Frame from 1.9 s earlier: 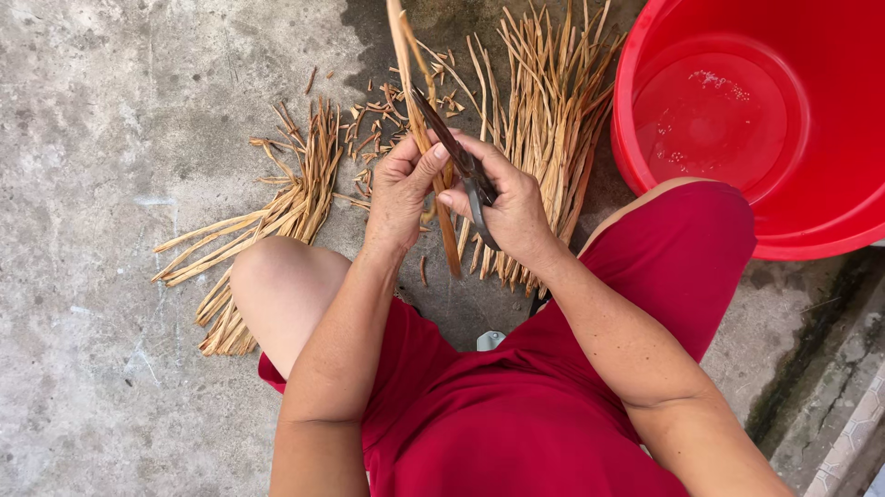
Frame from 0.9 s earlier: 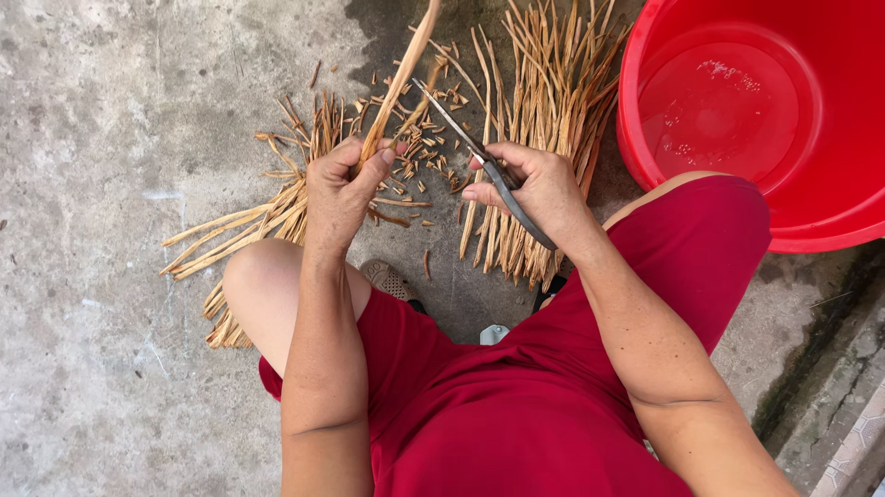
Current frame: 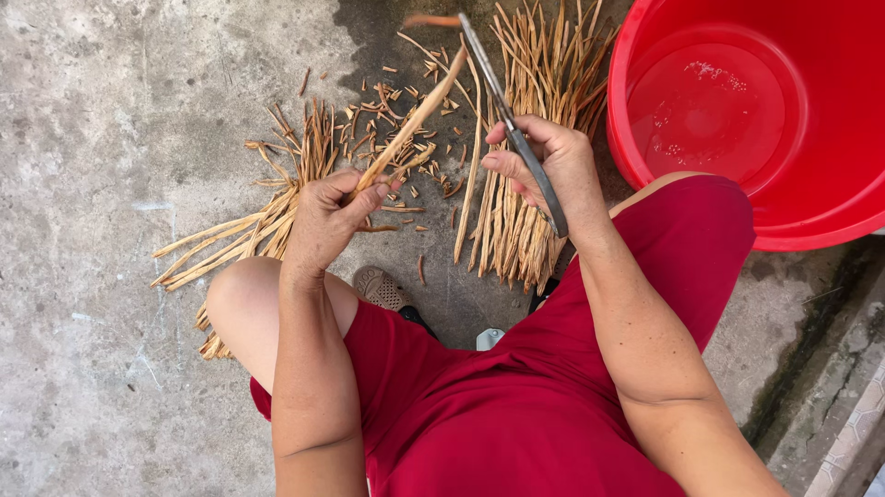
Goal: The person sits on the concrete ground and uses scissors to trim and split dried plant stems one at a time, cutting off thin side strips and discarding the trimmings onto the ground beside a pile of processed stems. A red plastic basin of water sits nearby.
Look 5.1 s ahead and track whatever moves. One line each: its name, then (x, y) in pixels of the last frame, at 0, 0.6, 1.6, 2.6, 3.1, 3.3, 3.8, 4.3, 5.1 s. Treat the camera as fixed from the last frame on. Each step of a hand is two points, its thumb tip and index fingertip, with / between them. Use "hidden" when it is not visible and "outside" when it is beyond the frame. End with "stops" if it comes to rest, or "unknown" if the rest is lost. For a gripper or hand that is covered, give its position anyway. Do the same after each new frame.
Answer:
large metal scissors with dark handles: (514, 133) (465, 168) (448, 223) (550, 116) (530, 129) (525, 135) (518, 144) (514, 149) (453, 186)
long dried stem with brown end: (373, 171) (540, 247) (403, 216) (436, 249) (430, 254) (431, 258) (434, 252) (436, 253) (422, 236)
tan dried stem: (394, 149) (534, 249) (417, 234) (480, 165) (461, 179) (462, 194) (459, 199) (456, 201) (421, 190)
left hand: (384, 191)/(391, 181) (524, 256)/(523, 229) (321, 109)/(339, 82) (442, 172)/(454, 163) (452, 176)/(454, 163) (453, 181)/(456, 169) (452, 183)/(456, 170) (449, 181)/(442, 168) (400, 158)/(401, 150)
right hand: (487, 157)/(494, 141) (456, 186)/(454, 190) (429, 255)/(431, 229) (494, 144)/(515, 109) (478, 164)/(491, 124) (472, 167)/(488, 124) (466, 167)/(486, 130) (464, 170)/(484, 132) (425, 237)/(450, 157)

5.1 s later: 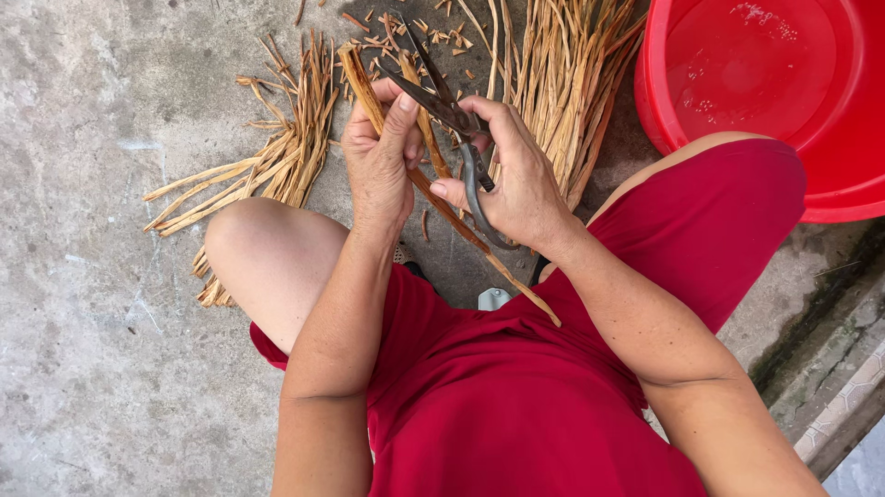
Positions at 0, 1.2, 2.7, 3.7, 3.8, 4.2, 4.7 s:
large metal scissors with dark handles: (465, 135) (460, 133) (513, 102) (462, 132) (459, 131) (456, 135) (453, 139)
long dried stem with brown end: (429, 191) (425, 194) (428, 140) (385, 116) (382, 115) (381, 123) (382, 128)
tan dried stem: (429, 138) (433, 141) (467, 158) (443, 154) stops
left hand: (407, 100)/(408, 92) (415, 106)/(418, 98) (474, 150)/(456, 133) (419, 111)/(416, 100) (417, 111)/(415, 101) (419, 111)/(415, 111) (421, 114)/(414, 116)
right hand: (432, 191)/(464, 101) (424, 174)/(447, 115) (464, 132)/(497, 76) (427, 186)/(463, 104) (426, 188)/(462, 104) (423, 188)/(454, 110) (419, 180)/(443, 117)

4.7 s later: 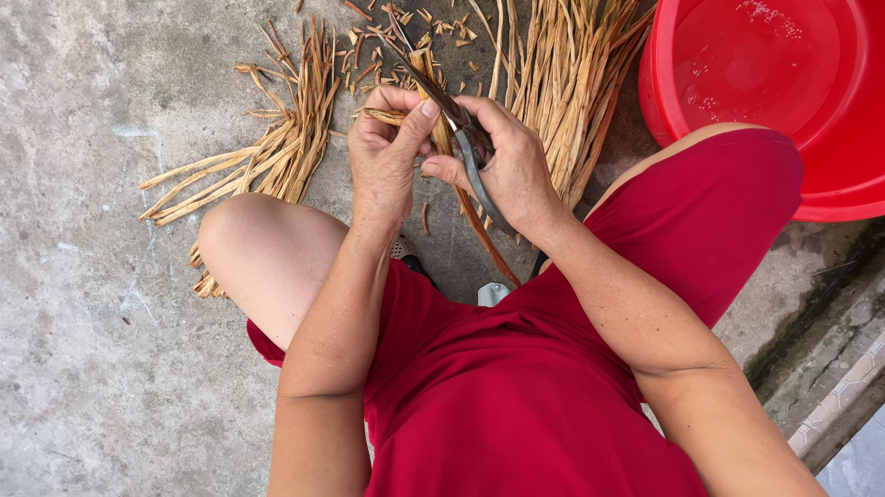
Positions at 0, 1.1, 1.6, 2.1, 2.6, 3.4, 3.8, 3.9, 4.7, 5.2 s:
large metal scissors with dark handles: (459, 130) (668, 89) (768, 106) (751, 89) (700, 89) (663, 48) (685, 68) (686, 72) (665, 63) (600, 70)
long dried stem with brown end: (387, 117) (411, 64) (560, 141) hidden hidden hidden hidden hidden hidden hidden
tan dried stem: (442, 144) (423, 75) (567, 142) hidden hidden hidden hidden hidden hidden hidden
long flat dried stem with bent tip: hidden hidden hidden hidden hidden (334, 150) (342, 143) (347, 138) (369, 124) (379, 6)
thin dried stem: hidden hidden hidden hidden hidden hidden hidden hidden (339, 119) outside
left hand: (427, 104)/(420, 106) (447, 107)/(449, 94) (530, 216)/(561, 206) (456, 150)/(464, 132) (323, 164)/(312, 146) (335, 155)/(331, 159) (345, 147)/(339, 140) (348, 145)/(342, 133) (369, 122)/(363, 121) (364, 21)/(379, 27)
right hand: (424, 171)/(449, 107) (676, 29)/(653, 50) (817, 53)/(767, 86) (775, 70)/(744, 88) (705, 74)/(693, 72) (634, 50)/(632, 49) (649, 80)/(646, 70) (650, 86)/(648, 77) (620, 83)/(625, 74) (556, 84)/(567, 47)

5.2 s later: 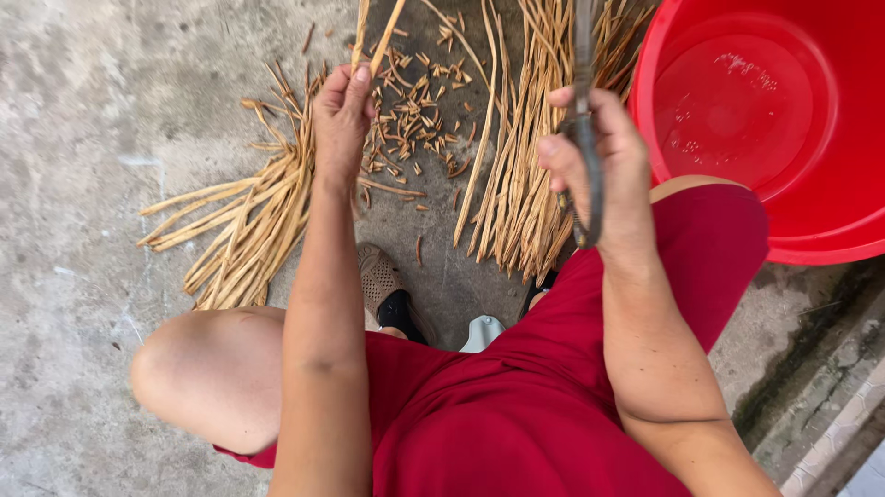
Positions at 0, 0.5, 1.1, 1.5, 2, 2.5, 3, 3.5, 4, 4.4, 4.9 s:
large metal scissors with dark handles: (582, 124) (512, 129) (497, 139) (508, 128) (441, 145) (464, 154) (427, 230) (488, 164) (561, 98) (506, 124) (474, 159)
long flat dried stem with bent tip: (379, 55) (390, 109) (389, 115) (403, 124) (536, 257) (459, 223) (404, 197) (394, 230) (440, 247) (436, 241) (426, 235)
thin dried stem: (358, 48) (352, 105) (367, 103) (380, 113) (529, 257) (464, 230) (396, 176) (384, 188) (489, 150) (465, 170) (444, 169)
left hand: (364, 69)/(378, 74) (352, 124)/(364, 127) (368, 124)/(379, 124) (382, 128)/(391, 132) (523, 271)/(522, 235) (380, 107)/(415, 132) (354, 74)/(358, 41) (368, 91)/(384, 75) (461, 153)/(474, 131) (469, 135)/(467, 120) (432, 122)/(429, 111)
right hand: (541, 136)/(551, 102) (481, 160)/(495, 113) (470, 174)/(484, 126) (479, 159)/(491, 127) (449, 160)/(433, 168) (428, 189)/(438, 153) (413, 247)/(407, 210) (450, 177)/(460, 135) (505, 124)/(531, 86) (462, 153)/(486, 116) (440, 185)/(462, 130)

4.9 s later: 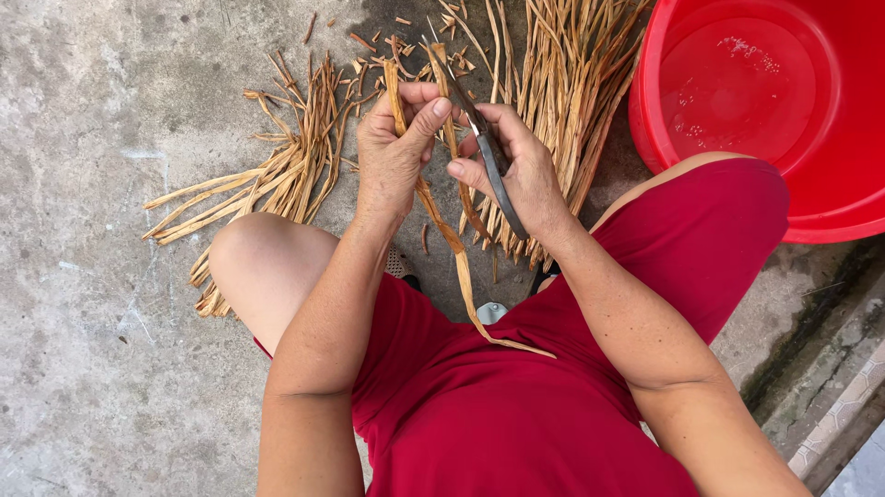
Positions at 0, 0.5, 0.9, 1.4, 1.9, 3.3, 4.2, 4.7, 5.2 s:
large metal scissors with dark handles: (483, 141) (477, 133) (501, 109) (522, 100) (548, 93) (475, 133) (473, 134) (633, 129) (764, 167)
long flat dried stem with bent tip: (436, 218) (432, 220) (431, 226) (440, 244) (453, 223) (454, 218) (448, 219) (420, 208) (531, 159)
thin dried stem: (454, 152) (451, 151) (451, 157) (456, 252) (427, 134) (392, 113) (395, 118) (393, 95) (524, 131)
left hand: (441, 104)/(438, 93) (441, 108)/(441, 101) (444, 109)/(442, 105) (485, 135)/(471, 119) (466, 142)/(460, 117) (432, 109)/(431, 103) (436, 116)/(437, 107) (340, 39)/(341, 46) (503, 61)/(503, 60)
right hand: (449, 168)/(470, 113) (449, 168)/(463, 122) (464, 139)/(482, 106) (475, 123)/(503, 79) (496, 116)/(524, 74) (444, 179)/(473, 115) (444, 164)/(461, 137) (601, 82)/(598, 90) (791, 107)/(748, 136)

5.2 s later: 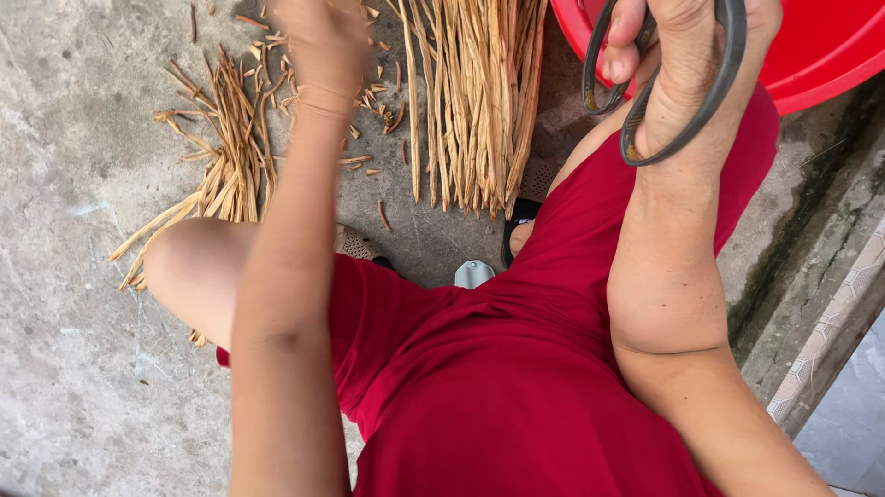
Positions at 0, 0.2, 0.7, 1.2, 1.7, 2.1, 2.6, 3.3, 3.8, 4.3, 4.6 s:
large metal scissors with dark handles: (664, 62) (693, 56) (671, 46) (624, 65) (621, 67) (635, 84) (611, 76) (555, 54) (464, 54) (416, 86) (406, 88)
long flat dried stem with bent tip: (458, 104) (496, 72) hidden hidden hidden hidden hidden hidden hidden hidden hidden
thin dried stem: (439, 75) (489, 72) hidden hidden hidden hidden hidden hidden hidden hidden hidden
pair of dried stems: hidden hidden hidden hidden hidden hidden hidden (273, 171) (218, 101) (248, 102) (259, 109)
loose bundle of untrimmed dried stems: (227, 173) (227, 173) (227, 173) (227, 173) (227, 173) (225, 199) (224, 194) (194, 233) stops
left hand: (389, 2)/(388, 1) (486, 102)/(516, 92) (464, 187)/(499, 161) (268, 192)/(217, 174) (281, 201)/(217, 165) (291, 181)/(264, 182) (306, 164)/(293, 162) (277, 151)/(273, 155) (210, 94)/(238, 95) (246, 104)/(271, 99) (261, 113)/(285, 108)
right hand: outside/(642, 27) outside/(674, 40) outside/(645, 38) (637, 39)/(624, 48) (636, 45)/(629, 36) (647, 63)/(640, 54) (611, 68)/(613, 56) (519, 66)/(531, 50) (418, 86)/(419, 49) (393, 135)/(391, 85) (387, 131)/(386, 97)

